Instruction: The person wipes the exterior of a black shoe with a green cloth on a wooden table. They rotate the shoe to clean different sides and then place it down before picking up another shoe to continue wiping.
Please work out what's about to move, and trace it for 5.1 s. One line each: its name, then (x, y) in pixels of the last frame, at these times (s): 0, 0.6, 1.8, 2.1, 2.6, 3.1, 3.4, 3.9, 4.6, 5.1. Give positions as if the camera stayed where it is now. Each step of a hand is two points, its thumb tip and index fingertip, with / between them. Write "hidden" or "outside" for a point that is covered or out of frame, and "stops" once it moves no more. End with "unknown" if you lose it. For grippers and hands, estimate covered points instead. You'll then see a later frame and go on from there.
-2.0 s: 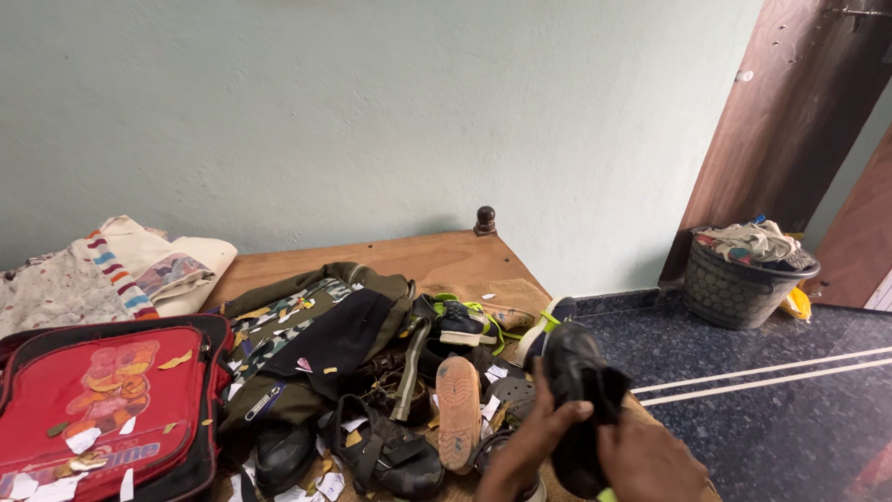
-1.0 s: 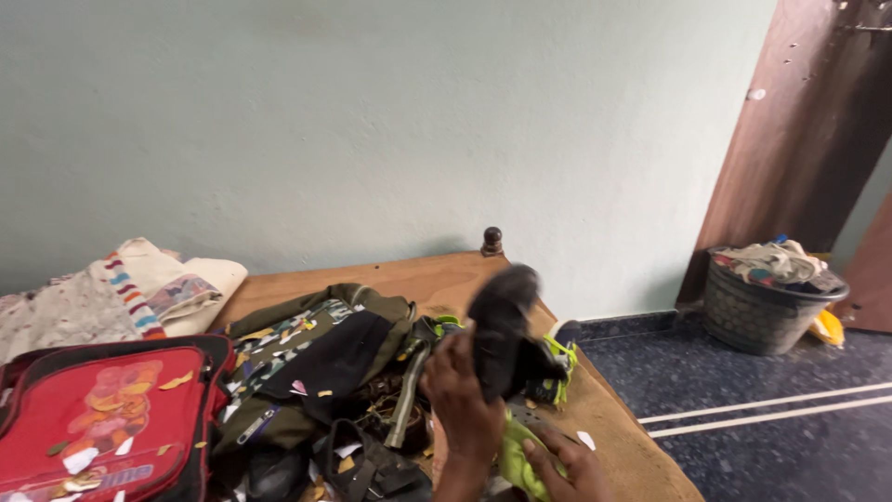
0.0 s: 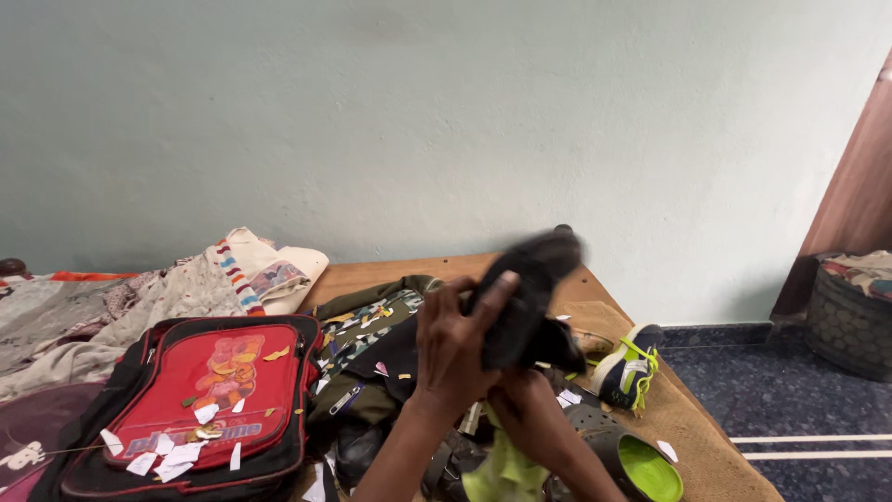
black leather shoe: (527, 304) (388, 347) (376, 391) (383, 402) (369, 381) (390, 360) (386, 369) (386, 387) (386, 407) (436, 399)
lime green cloth: (505, 467) (485, 422) (448, 404) (435, 412) (392, 419) (449, 445) (457, 452) (481, 451) (528, 449) (550, 457)
left hand: (505, 330)/(507, 277) (384, 351)/(369, 323) (377, 376)/(406, 334) (402, 372)/(423, 343) (375, 372)/(396, 345) (424, 382)/(430, 379) (427, 402)/(431, 402) (427, 424)/(434, 418) (421, 421)/(365, 370) (450, 459)/(435, 411)
right hand: (493, 394)/(485, 380) (491, 432)/(489, 401) (436, 378)/(450, 350) (423, 397)/(433, 367) (421, 444)/(398, 417) (442, 464)/(427, 449) (442, 477)/(435, 459) (434, 479)/(419, 457) (544, 435)/(532, 427) (567, 420)/(562, 400)

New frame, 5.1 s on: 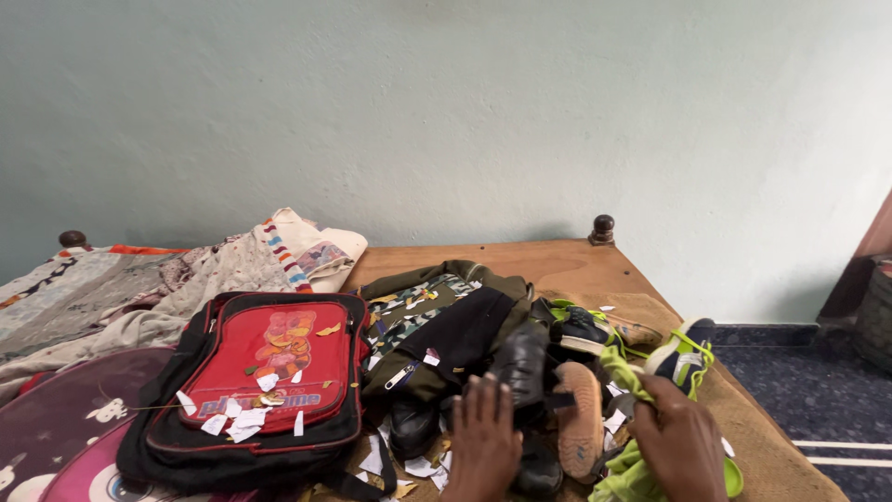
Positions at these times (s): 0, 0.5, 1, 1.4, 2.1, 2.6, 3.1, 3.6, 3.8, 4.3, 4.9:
lime green cloth: (624, 439) (632, 426) (623, 422) (565, 420) (583, 418) (570, 411) (495, 425) (474, 444) (492, 444) (532, 447) (639, 425)
left hand: (516, 434)/(502, 388) (533, 454)/(532, 429) (516, 437)/(501, 405) (523, 428)/(516, 395) (436, 359)/(435, 353) (400, 349)/(419, 346) (425, 330)/(435, 336) (364, 341)/(349, 325) (330, 337)/(344, 309) (443, 415)/(446, 403) (387, 393)/(396, 353)
right hand: (644, 405)/(637, 385) (644, 406)/(641, 388) (625, 408)/(630, 388) (565, 418)/(567, 393) (590, 416)/(612, 397) (575, 407)/(585, 386) (470, 405)/(474, 366) (452, 423)/(464, 424) (467, 420)/(467, 413) (503, 445)/(495, 397) (610, 354)/(616, 361)

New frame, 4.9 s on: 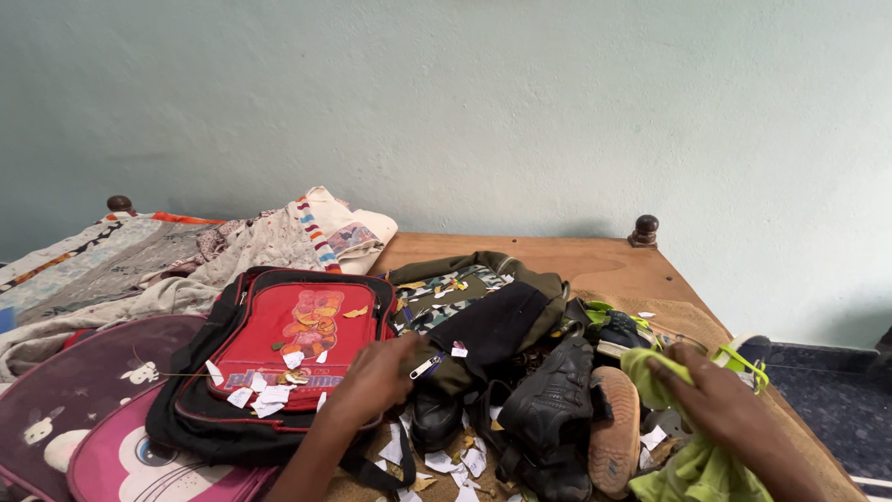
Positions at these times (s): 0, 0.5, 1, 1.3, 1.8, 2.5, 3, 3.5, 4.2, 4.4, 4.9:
black leather shoe: (549, 392) (541, 401) (550, 406) (554, 401) (561, 383) (542, 346) (511, 321) (494, 334) (482, 329) (487, 328) (510, 355)
lime green cloth: (686, 446) (566, 407) (570, 375) (588, 370) (587, 419) (579, 312) (509, 379) (521, 290) (509, 354) (511, 368) (531, 317)
left hand: (411, 385)/(422, 344) (558, 460)/(515, 370) (553, 462)/(518, 388) (552, 465)/(516, 391) (559, 441)/(518, 376) (519, 372)/(527, 365) (498, 379)/(522, 370) (487, 380)/(516, 369) (487, 380)/(516, 372) (488, 380)/(517, 375) (493, 374)/(517, 369)
right hand: (658, 364)/(661, 372) (569, 376)/(579, 360) (579, 390)/(574, 364) (591, 389)/(592, 375) (599, 425)/(602, 400) (574, 336)/(575, 307) (502, 404)/(500, 380) (507, 294)/(509, 279) (498, 381)/(499, 345) (508, 392)/(502, 356) (533, 305)/(534, 290)

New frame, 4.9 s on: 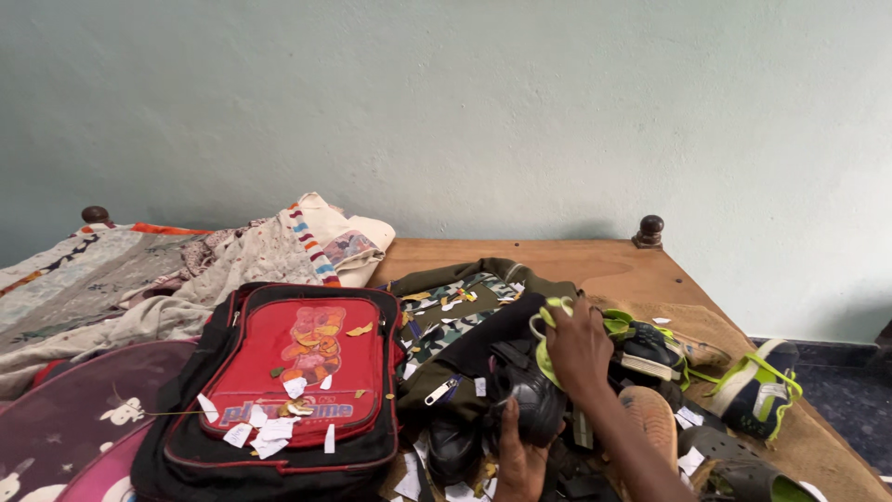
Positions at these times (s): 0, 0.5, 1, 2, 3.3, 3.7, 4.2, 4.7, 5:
black leather shoe: (530, 383) (559, 381) (563, 398) (549, 401) (542, 386) (556, 384) (592, 371) (590, 362) (558, 344)
lime green cloth: (549, 337) (533, 403) (592, 316) (565, 363) (553, 394) (538, 458) (648, 379) (621, 338) (584, 333)
left hand: (507, 400)/(531, 392) (513, 407)/(527, 400) (548, 444)/(531, 411) (519, 414)/(524, 393) (484, 412)/(506, 388) (495, 417)/(520, 398) (589, 389)/(576, 389) (588, 346)/(571, 363) (559, 335)/(556, 337)
right hand: (551, 325)/(551, 307) (528, 419)/(529, 395) (590, 306)/(596, 294) (565, 349)/(569, 345) (549, 422)/(551, 395) (533, 479)/(535, 454) (648, 340)/(644, 331) (623, 339)/(629, 319) (578, 361)/(581, 329)

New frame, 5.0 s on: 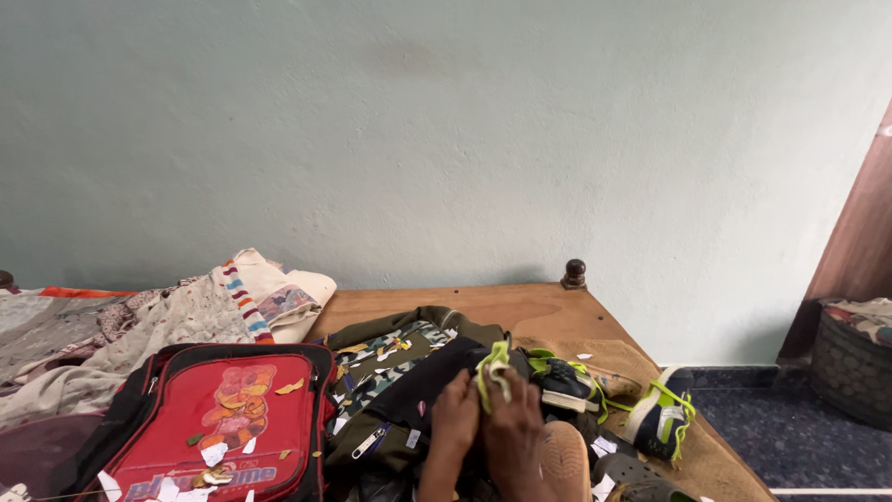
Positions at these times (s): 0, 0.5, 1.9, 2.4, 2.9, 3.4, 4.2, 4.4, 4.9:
black leather shoe: (477, 383) (413, 391) (439, 422) (424, 433) (423, 427) (437, 416) (424, 420) (419, 416) (430, 412)
lime green cloth: (492, 371) (426, 403) (477, 466) (375, 365) (395, 395) (461, 451) (411, 386) (414, 387) (470, 443)
left hand: (476, 375)/(475, 377) (394, 390)/(408, 394) (426, 408)/(412, 411) (409, 414)/(413, 407) (405, 417)/(414, 409) (411, 409)/(404, 411) (407, 407)/(400, 409) (407, 409)/(411, 407) (407, 407)/(407, 412)
right hand: (489, 398)/(488, 368) (429, 437)/(417, 407) (498, 492)/(477, 474) (388, 388)/(377, 373) (415, 415)/(410, 405) (482, 477)/(467, 455) (411, 387)/(403, 373) (410, 401)/(411, 382) (475, 473)/(463, 442)

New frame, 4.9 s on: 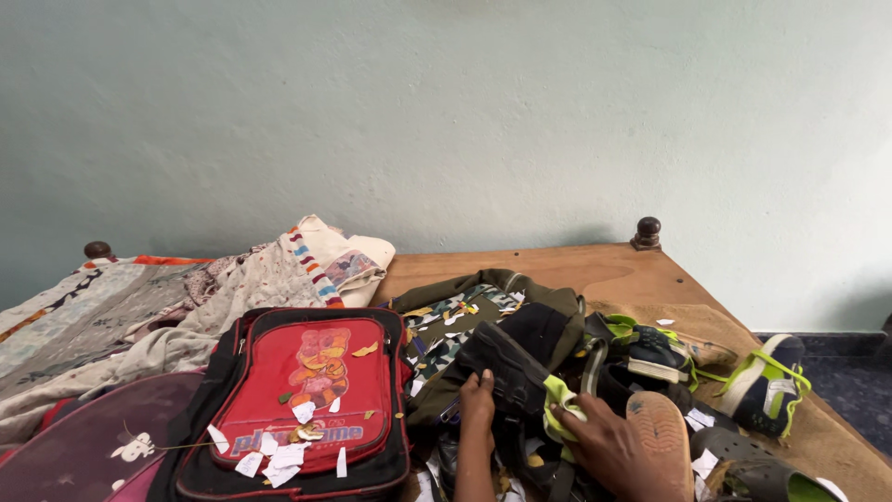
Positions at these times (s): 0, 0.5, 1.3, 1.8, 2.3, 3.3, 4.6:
black leather shoe: (510, 376) (516, 382) (639, 427) (632, 468) outside (606, 501) (580, 487)
lime green cloth: (560, 409) (567, 432) (680, 410) (656, 443) (657, 499) (624, 455) (628, 470)
left hand: (488, 371)/(486, 376) (485, 372)/(489, 372) (649, 468)/(630, 454) (612, 415)/(632, 433) (628, 480)/outside outside/(608, 476) outside/(557, 484)
right hand: (566, 439)/(553, 408) (573, 465)/(560, 434) (685, 433)/(678, 389) (650, 465)/(661, 436) (626, 444)/(645, 442) (622, 466)/(623, 439) (630, 474)/(634, 433)

